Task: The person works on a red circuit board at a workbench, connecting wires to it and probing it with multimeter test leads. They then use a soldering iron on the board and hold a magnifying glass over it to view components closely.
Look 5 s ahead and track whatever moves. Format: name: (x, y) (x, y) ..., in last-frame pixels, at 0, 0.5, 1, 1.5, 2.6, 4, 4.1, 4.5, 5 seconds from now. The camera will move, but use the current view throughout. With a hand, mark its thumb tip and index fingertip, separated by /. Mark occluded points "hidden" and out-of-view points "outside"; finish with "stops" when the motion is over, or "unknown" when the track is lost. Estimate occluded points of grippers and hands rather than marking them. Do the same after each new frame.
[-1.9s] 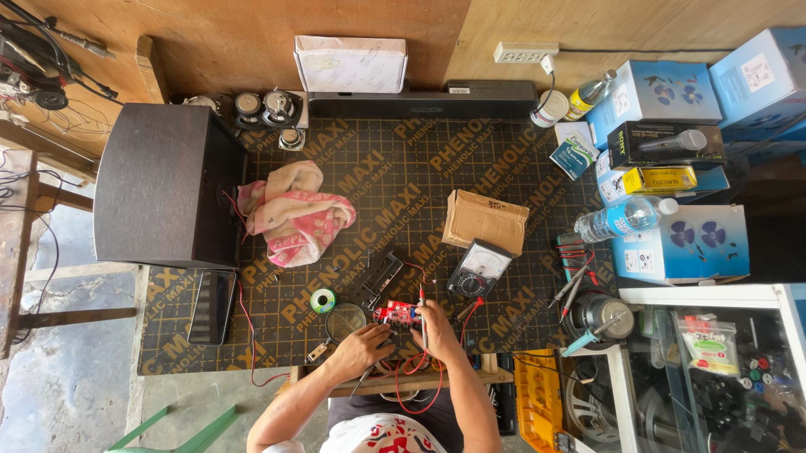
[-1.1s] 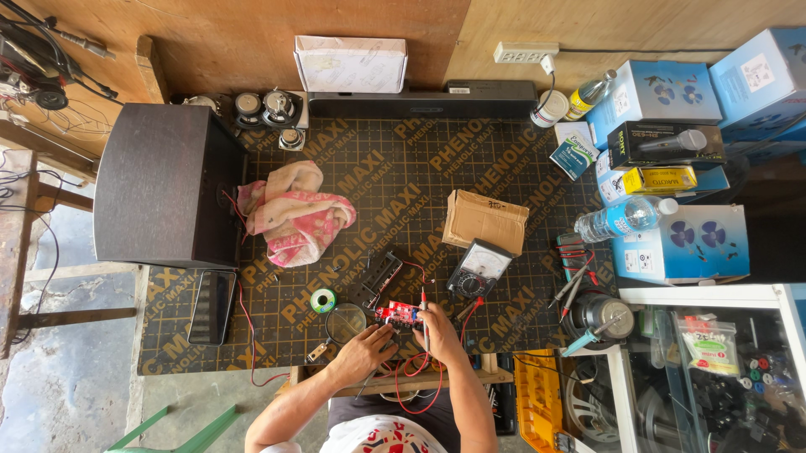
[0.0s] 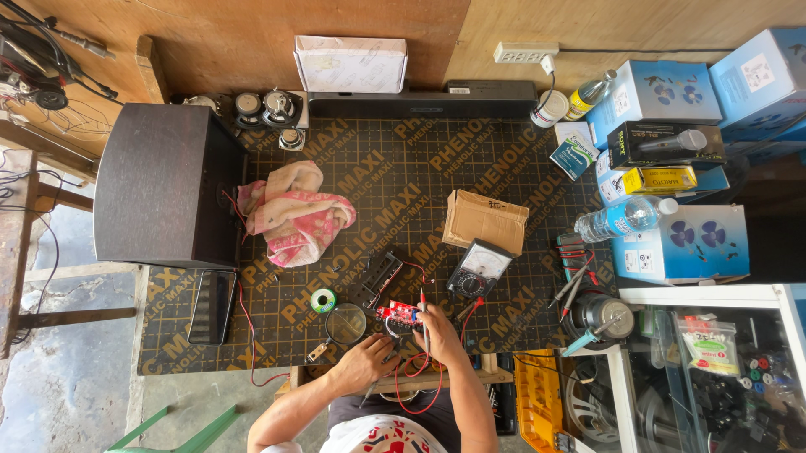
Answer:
test probe with black lead: (370, 385) (371, 385) (371, 385) (369, 379) (380, 332) (380, 334) (381, 334) (382, 338) (414, 335)
left hand: (386, 371)/(396, 355) (381, 365)/(390, 352) (377, 365)/(389, 355) (382, 374)/(387, 353) (394, 332)/(395, 320) (396, 331)/(394, 321) (397, 332)/(396, 323) (399, 332)/(398, 322) (410, 331)/(405, 322)

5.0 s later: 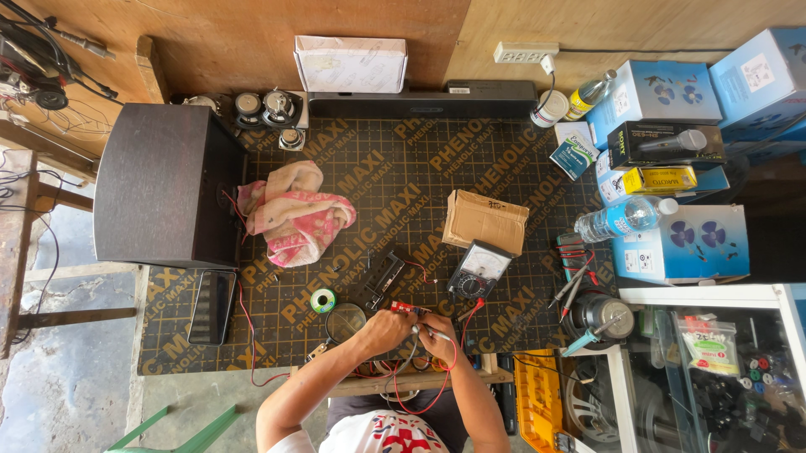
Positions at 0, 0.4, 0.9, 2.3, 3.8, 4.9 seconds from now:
test probe with red lead: (436, 333) (436, 334) (437, 332) (462, 324) (457, 325) (432, 335)
right hand: (420, 324)/(416, 323) (420, 325)/(418, 324) (418, 328)/(417, 323) (440, 317)/(441, 317) (438, 317)/(437, 311) (416, 325)/(416, 322)

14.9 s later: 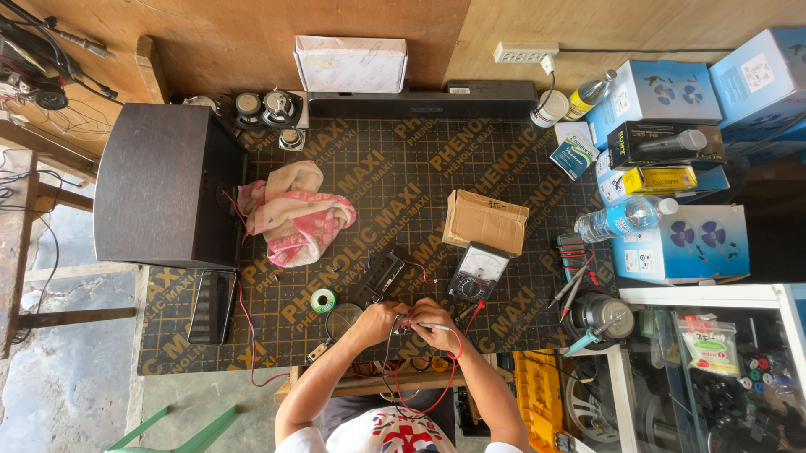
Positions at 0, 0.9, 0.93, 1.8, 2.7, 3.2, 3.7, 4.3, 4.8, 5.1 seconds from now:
test probe with black lead: (393, 327) (382, 331) (382, 331) (379, 335) (374, 342) (371, 344) (367, 351) (360, 378) (369, 399) (370, 401)
left hand: (404, 322)/(404, 311) (396, 330)/(396, 321) (395, 330)/(397, 321) (394, 332)/(396, 322) (393, 334)/(394, 324) (392, 334)/(392, 323) (383, 334)/(396, 320) (351, 363)/(359, 350) (361, 385)/(374, 368) (358, 388)/(368, 370)
right hand: (411, 325)/(410, 323) (412, 325)/(412, 322) (412, 325)/(412, 322) (412, 326)/(412, 323) (426, 313)/(423, 307) (426, 314)/(422, 308) (421, 315)/(419, 306) (408, 340)/(417, 312) (416, 330)/(420, 318) (423, 328)/(423, 323)

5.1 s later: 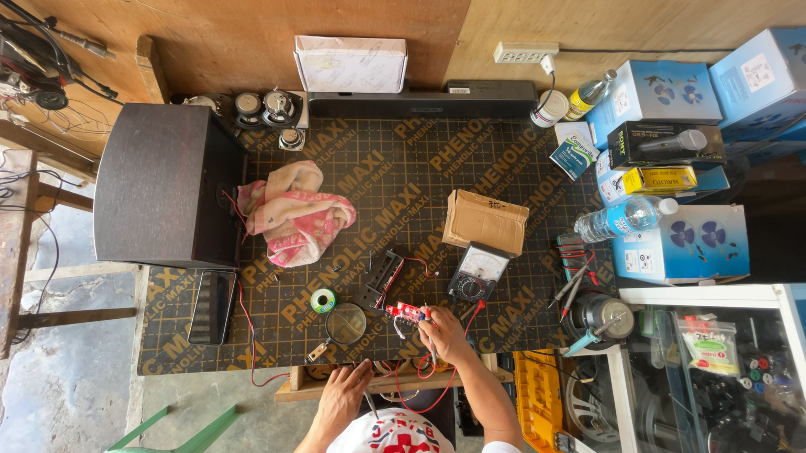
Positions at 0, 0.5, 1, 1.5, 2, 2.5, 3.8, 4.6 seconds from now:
magnifying glass: (345, 322) (345, 322) (344, 326) (370, 376) (404, 359) stops
left hand: (359, 389)/(369, 370) (324, 356)/(304, 339) (326, 352)/(319, 344) (360, 383)/(358, 370) (392, 372)/(390, 362) stops

